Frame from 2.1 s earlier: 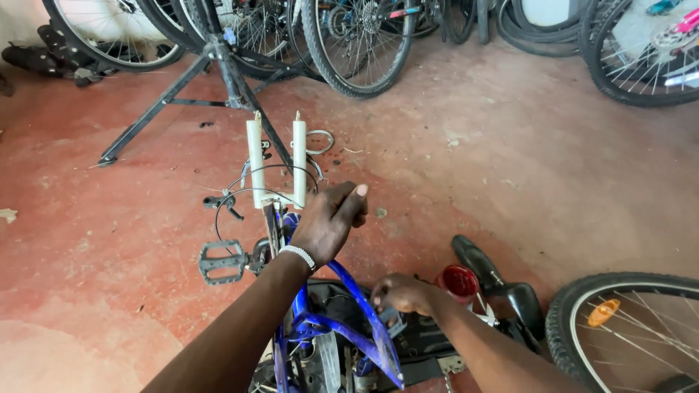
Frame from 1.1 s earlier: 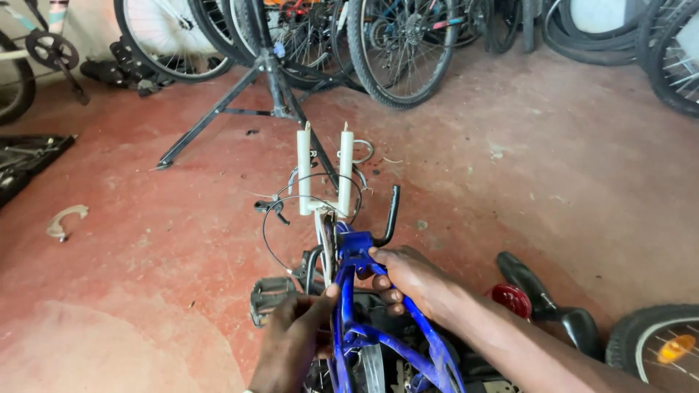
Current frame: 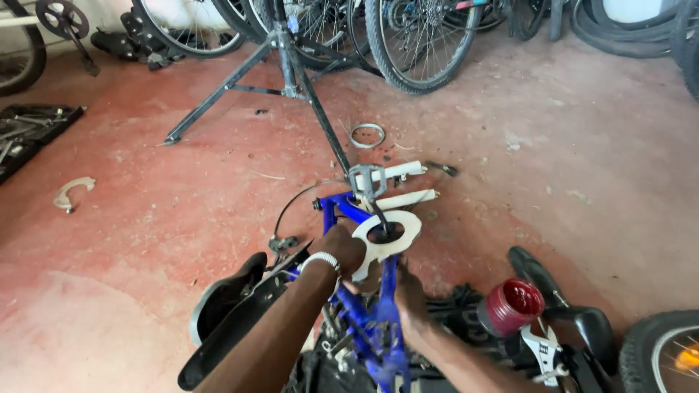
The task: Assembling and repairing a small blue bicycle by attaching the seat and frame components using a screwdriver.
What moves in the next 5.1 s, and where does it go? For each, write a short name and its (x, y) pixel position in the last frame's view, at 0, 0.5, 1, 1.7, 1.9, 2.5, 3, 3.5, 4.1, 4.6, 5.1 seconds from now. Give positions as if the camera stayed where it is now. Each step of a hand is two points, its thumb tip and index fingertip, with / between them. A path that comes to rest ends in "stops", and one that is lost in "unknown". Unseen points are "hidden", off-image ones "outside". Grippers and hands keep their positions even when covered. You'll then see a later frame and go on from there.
small blue bicycle frame with seat and white fork: (355, 257) (346, 265) (371, 282) (371, 282) (371, 282) (349, 286) (341, 276) stops
black and yellow screwdriver: hidden hidden hidden hidden hidden (525, 297) (422, 275) (371, 262) (365, 270) (360, 265) (367, 270)
left hand: (349, 250)/(358, 243) (368, 281)/(349, 285) (553, 348)/(558, 357) (552, 378)/(555, 386) (490, 327)/(499, 337) (366, 288)/(360, 249) (365, 305)/(369, 295) (368, 315)/(371, 307) (354, 327)/(368, 322) (360, 288)/(355, 271) (375, 311)/(373, 304)
right hand: (391, 262)/(380, 276) (387, 292)/(377, 307) (565, 392)/(554, 376) outside/(599, 377) outside/(597, 386) (549, 312)/(537, 297) (434, 274)/(427, 254) (369, 242)/(370, 205) (354, 265)/(368, 239) (350, 285)/(358, 240) (350, 287)/(352, 260)

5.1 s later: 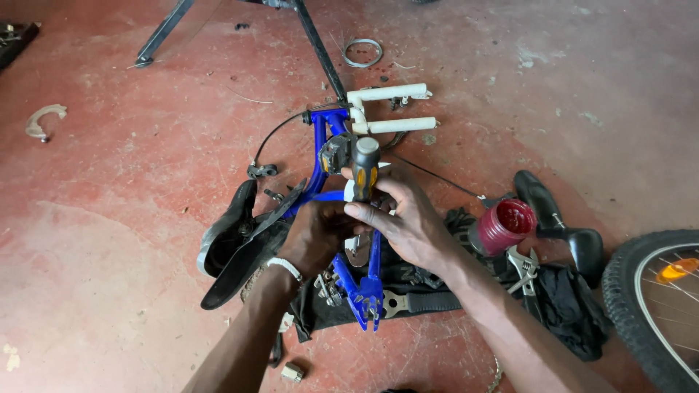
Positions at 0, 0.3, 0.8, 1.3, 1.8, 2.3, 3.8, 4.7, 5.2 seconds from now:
black and yellow screwdriver: (364, 188) (375, 190) (375, 178) (367, 177) (368, 178) (368, 179) (437, 179) (436, 188) (405, 230)
left hand: (371, 232)/(369, 225) (371, 227)/(360, 215) (354, 240)/(357, 226) (344, 253)/(348, 245) (344, 253)/(348, 243) (351, 244)/(363, 240) (336, 217)/(331, 208) (246, 246)/(247, 246) (301, 174)/(291, 184)
right hand: (345, 205)/(348, 177) (347, 205)/(360, 180) (362, 194)/(369, 170) (367, 191)/(363, 169) (365, 192)/(359, 164) (352, 193)/(354, 176) (441, 152)/(440, 156) (441, 167)/(440, 175) (380, 221)/(386, 234)

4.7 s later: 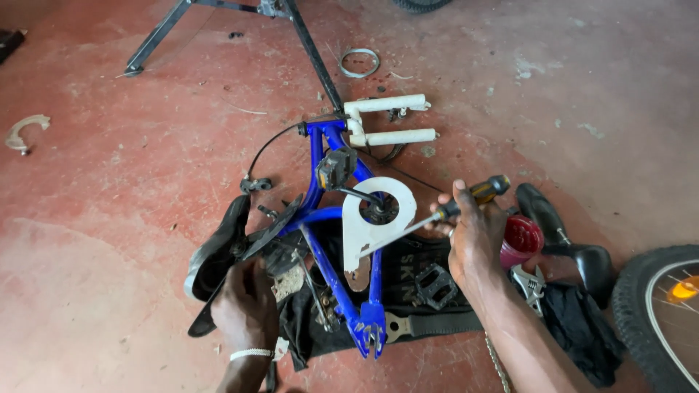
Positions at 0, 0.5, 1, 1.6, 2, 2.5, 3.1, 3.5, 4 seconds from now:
small blue bicycle frame with seat and white fork: (336, 214) (345, 213) (348, 207) (379, 150) (397, 187) (384, 213) (355, 214) (346, 216) (332, 219)
black and yellow screwdriver: (453, 206) (420, 249) (415, 250) (413, 240) (401, 262) (403, 274) (433, 153) (385, 168) (366, 164)
left hand: (258, 267)/(258, 266) (311, 191)/(301, 201) (330, 190)/(326, 199) (378, 116)/(376, 113) (391, 182)/(392, 186) (372, 174)/(346, 149) (347, 145)/(319, 151) (343, 146)/(313, 155) (336, 122)/(331, 129)
right hand: (458, 185)/(457, 194) (393, 240)/(399, 253) (392, 255)/(398, 251) (387, 248)/(395, 234) (379, 271)/(385, 264) (380, 269)/(385, 267) (408, 146)/(409, 143) (365, 154)/(366, 164) (347, 161)/(346, 172)

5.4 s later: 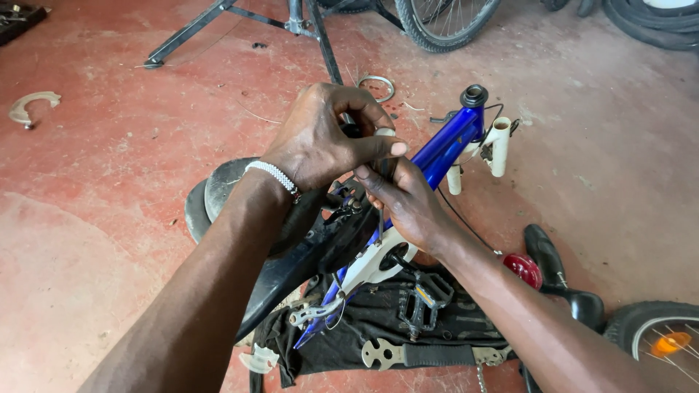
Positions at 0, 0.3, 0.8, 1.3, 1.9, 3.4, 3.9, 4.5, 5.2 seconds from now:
small blue bicycle frame with seat and white fork: (358, 224) (358, 224) (355, 224) (354, 225) (366, 219) (382, 217) (390, 217) (386, 216) (386, 214)
black and yellow screwdriver: (383, 170) (382, 169) (373, 172) (368, 173) (382, 162) (390, 175) (393, 174) (389, 168) (386, 167)
left hand: (396, 150)/(387, 132) (395, 149)/(387, 133) (383, 161)/(386, 141) (384, 160)/(375, 138) (390, 140)/(369, 131) (395, 157)/(404, 123) (401, 159)/(419, 109) (393, 150)/(404, 118) (389, 152)/(401, 130)
right hand: (366, 172)/(367, 184) (363, 173)/(366, 187) (354, 177)/(355, 186) (357, 170)/(393, 128) (367, 169)/(378, 126) (392, 167)/(383, 144) (379, 180)/(384, 149) (382, 179)/(380, 154) (388, 179)/(382, 147)

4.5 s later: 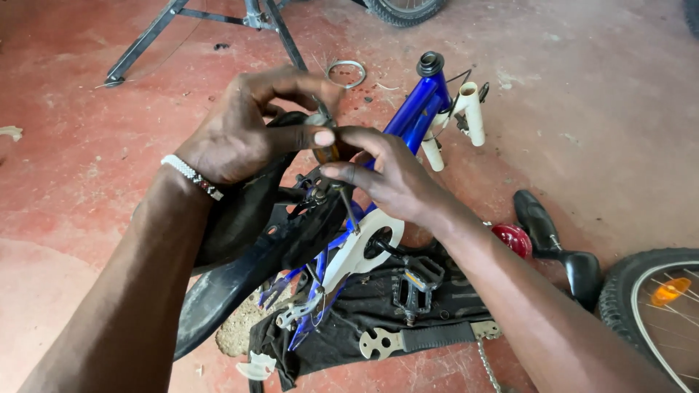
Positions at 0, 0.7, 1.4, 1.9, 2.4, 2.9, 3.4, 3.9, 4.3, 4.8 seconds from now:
small blue bicycle frame with seat and white fork: (332, 213) (333, 211) (334, 211) (327, 207) (332, 201) (328, 199) (324, 199) (325, 200) (325, 199) (341, 201)
black and yellow screwdriver: (331, 162) (329, 162) (331, 164) (314, 160) (310, 140) (290, 128) (283, 126) (282, 128) (281, 124) (243, 146)
left hand: (328, 143)/(335, 108) (327, 145)/(335, 120) (327, 157)/(337, 130) (325, 169)/(333, 112) (312, 115)/(293, 106) (289, 65)/(287, 83) (291, 53)/(290, 82) (285, 51)/(290, 81) (288, 49)/(293, 80) (237, 8)/(258, 82)
right hand: (327, 174)/(324, 148) (334, 173)/(326, 141) (334, 172)/(325, 159) (320, 174)/(323, 157) (357, 237)/(355, 228) (376, 232)/(357, 212) (359, 227)/(359, 229) (349, 229)/(357, 227) (352, 229)/(359, 227) (348, 154)/(362, 189)

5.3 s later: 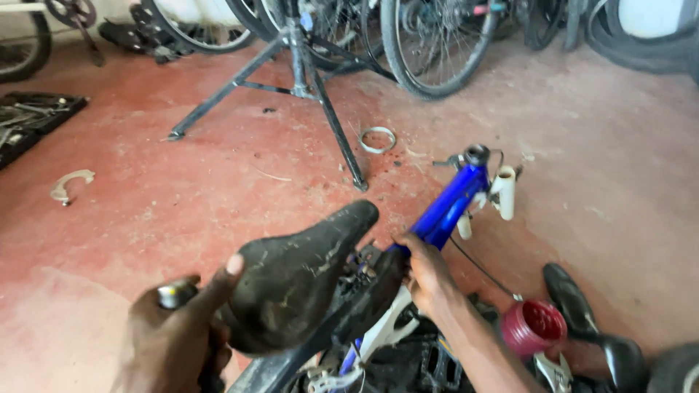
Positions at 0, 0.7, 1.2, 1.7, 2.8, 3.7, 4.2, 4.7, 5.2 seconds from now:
small blue bicycle frame with seat and white fork: (382, 273) (350, 290) (353, 287) (345, 289) (346, 293) (343, 291) (346, 293) (345, 291) (347, 286)
black and yellow screwdriver: (186, 327) (160, 356) outside (263, 372) (261, 377) (262, 377) (262, 376) (263, 375) (268, 373)
left hand: (226, 265)/(219, 298) (176, 265)/(196, 282) (269, 333)/(262, 350) (274, 312)/(273, 323) (278, 315)/(272, 322) (279, 317)/(277, 323) (277, 315)/(275, 325) stops
right hand: (405, 239)/(398, 243) (379, 252)/(397, 274) (362, 277)/(368, 273) (365, 276)/(368, 278) (361, 272)/(358, 264) (365, 269)/(356, 263) (364, 269)/(352, 263) (364, 270)/(365, 253) (283, 384)/(273, 372)

